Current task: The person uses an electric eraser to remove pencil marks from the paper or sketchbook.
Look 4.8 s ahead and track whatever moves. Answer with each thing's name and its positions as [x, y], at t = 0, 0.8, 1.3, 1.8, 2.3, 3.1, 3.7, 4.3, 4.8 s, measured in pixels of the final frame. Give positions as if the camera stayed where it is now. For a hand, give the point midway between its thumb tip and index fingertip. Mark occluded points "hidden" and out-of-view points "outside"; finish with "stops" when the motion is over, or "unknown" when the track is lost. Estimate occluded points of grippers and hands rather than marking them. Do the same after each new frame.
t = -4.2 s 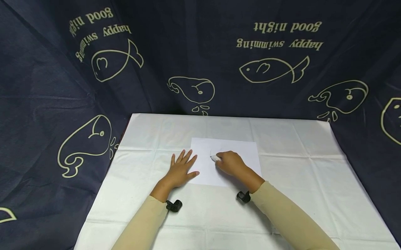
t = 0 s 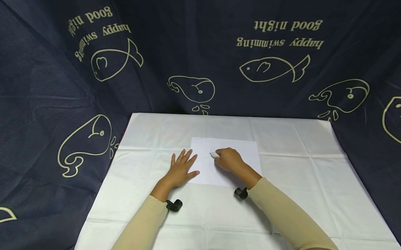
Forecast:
white electric eraser: [216, 155] [216, 154] [217, 152] [217, 151] [217, 152] [217, 150] [217, 164] [219, 160] [226, 153]
right hand: [220, 155] [220, 153] [221, 152] [220, 150] [221, 151] [221, 150] [220, 165] [222, 161] [230, 153]

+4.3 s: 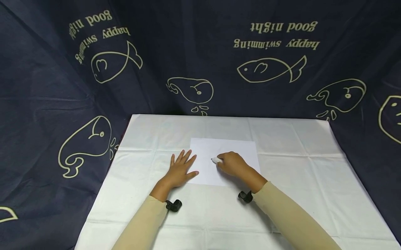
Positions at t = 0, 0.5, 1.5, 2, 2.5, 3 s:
white electric eraser: [217, 160] [225, 153] [229, 149] [236, 149] [241, 154] [243, 158]
white sheet of paper: [223, 162] [223, 162] [214, 161] [210, 161] [205, 161] [205, 161]
right hand: [221, 161] [228, 153] [230, 150] [238, 150] [243, 152] [247, 155]

